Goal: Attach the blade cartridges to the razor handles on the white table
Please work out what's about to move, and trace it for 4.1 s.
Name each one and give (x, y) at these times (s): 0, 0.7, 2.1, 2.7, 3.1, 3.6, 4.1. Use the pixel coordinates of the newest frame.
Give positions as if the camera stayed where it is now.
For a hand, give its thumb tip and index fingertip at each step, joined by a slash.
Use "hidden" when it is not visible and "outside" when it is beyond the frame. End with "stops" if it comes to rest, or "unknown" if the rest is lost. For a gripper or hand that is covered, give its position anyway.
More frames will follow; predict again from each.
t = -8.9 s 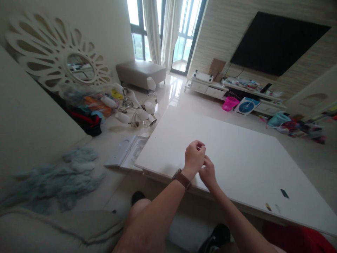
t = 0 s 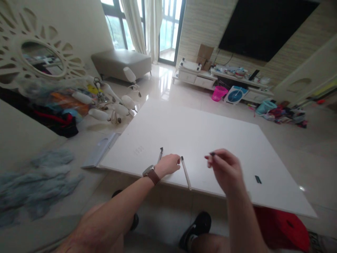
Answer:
green and black blade cartridge: hidden (198, 152) (193, 157) (200, 155) (196, 156) (208, 157) (212, 161)
left hand: (178, 165)/(179, 165) (190, 156)/(193, 160) (187, 161)/(188, 166) (192, 157)/(192, 161) (190, 159)/(194, 164) (196, 181)/(196, 185) (196, 186)/(198, 196)

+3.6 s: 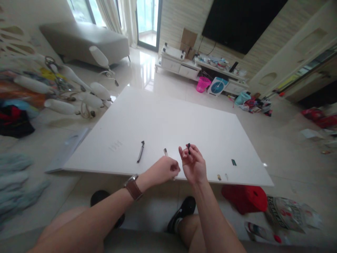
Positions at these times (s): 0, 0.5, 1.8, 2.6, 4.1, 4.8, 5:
black and silver razor handle: (141, 152) (141, 152) (141, 152) (141, 156) (169, 148) (171, 151) (172, 150)
green and black blade cartridge: (188, 147) (191, 150) (175, 148) (176, 146) stops
left hand: (177, 172)/(177, 176) (177, 177)/(179, 186) (175, 149)/(174, 147) (148, 148)/(145, 149) (172, 144)/(174, 151) (176, 149)/(177, 157) (176, 148)/(176, 156)
right hand: (189, 148)/(190, 147) (192, 151)/(192, 149) (176, 150)/(175, 146) (177, 148)/(177, 146) (182, 144)/(183, 144) (180, 146)/(181, 148) (181, 147)/(181, 146)

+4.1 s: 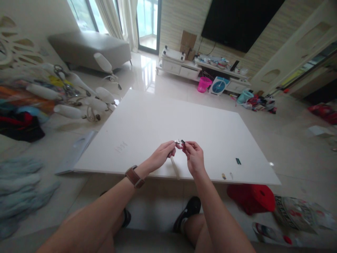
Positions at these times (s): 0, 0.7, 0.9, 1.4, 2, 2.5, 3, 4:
black and silver razor handle: (173, 147) (175, 150) (176, 149) (173, 148) (173, 148) (173, 149) (168, 150) (167, 156)
green and black blade cartridge: (183, 143) (181, 145) (181, 144) (180, 142) (182, 145) (183, 144) (177, 149) (179, 148)
left hand: (176, 143)/(177, 150) (180, 148)/(180, 156) (180, 147)/(180, 155) (178, 144)/(177, 154) (179, 147)/(177, 157) (177, 146)/(176, 156) (181, 152)/(176, 156) (180, 150)/(176, 152)
right hand: (185, 143)/(187, 144) (184, 145)/(185, 147) (185, 146)/(184, 145) (183, 148)/(183, 145) (185, 149)/(184, 146) (189, 145)/(184, 139) (178, 147)/(177, 150) (178, 154)/(177, 147)

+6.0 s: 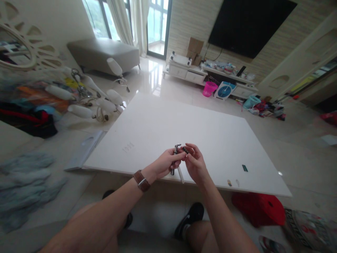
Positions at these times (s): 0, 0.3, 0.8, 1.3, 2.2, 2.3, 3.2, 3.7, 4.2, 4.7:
black and silver razor handle: (174, 160) (175, 159) (179, 162) (179, 161) (183, 155) (183, 155) (183, 154) (184, 154) (175, 164) (175, 165)
green and black blade cartridge: (185, 150) (213, 144) (187, 146) (188, 148) (189, 149) (189, 148) (188, 150) (189, 151) (182, 147) (182, 150)
left hand: (186, 153)/(183, 156) (179, 146)/(184, 154) (186, 149)/(184, 159) (186, 151)/(184, 160) (187, 151)/(183, 162) (187, 151)/(184, 162) (187, 154)/(188, 161) (188, 154)/(186, 163) (180, 148)/(175, 159) (182, 151)/(179, 160)
right hand: (187, 154)/(188, 145) (205, 147)/(213, 141) (192, 149)/(191, 147) (191, 153)/(191, 148) (192, 154)/(192, 150) (191, 155)/(193, 151) (188, 157)/(191, 154) (189, 158)/(193, 148) (188, 154)/(189, 145) (179, 158)/(178, 151)

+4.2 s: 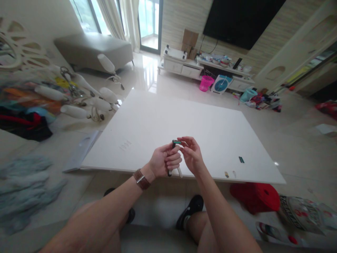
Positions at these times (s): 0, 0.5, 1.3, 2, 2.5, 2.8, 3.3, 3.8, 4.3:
black and silver razor handle: (171, 159) (171, 160) (171, 162) (172, 161) (170, 159) (167, 156) (169, 152) (167, 141) (170, 145)
green and black blade cartridge: (177, 142) (177, 145) (177, 146) (180, 146) (178, 143) (173, 139) (174, 137) (169, 131) (178, 140)
left hand: (176, 143)/(170, 154) (177, 146)/(175, 155) (178, 147)/(174, 156) (179, 148)/(173, 157) (178, 145)/(172, 154) (173, 141)/(167, 151) (172, 140)/(170, 149) (172, 135)/(174, 140) (176, 144)/(178, 146)
right hand: (183, 148)/(185, 140) (175, 153)/(174, 146) (174, 152)/(174, 147) (178, 149)/(177, 146) (195, 140)/(203, 127) (177, 151)/(175, 151) (174, 157)/(172, 158) (181, 147)/(179, 143) (185, 141)/(182, 140)

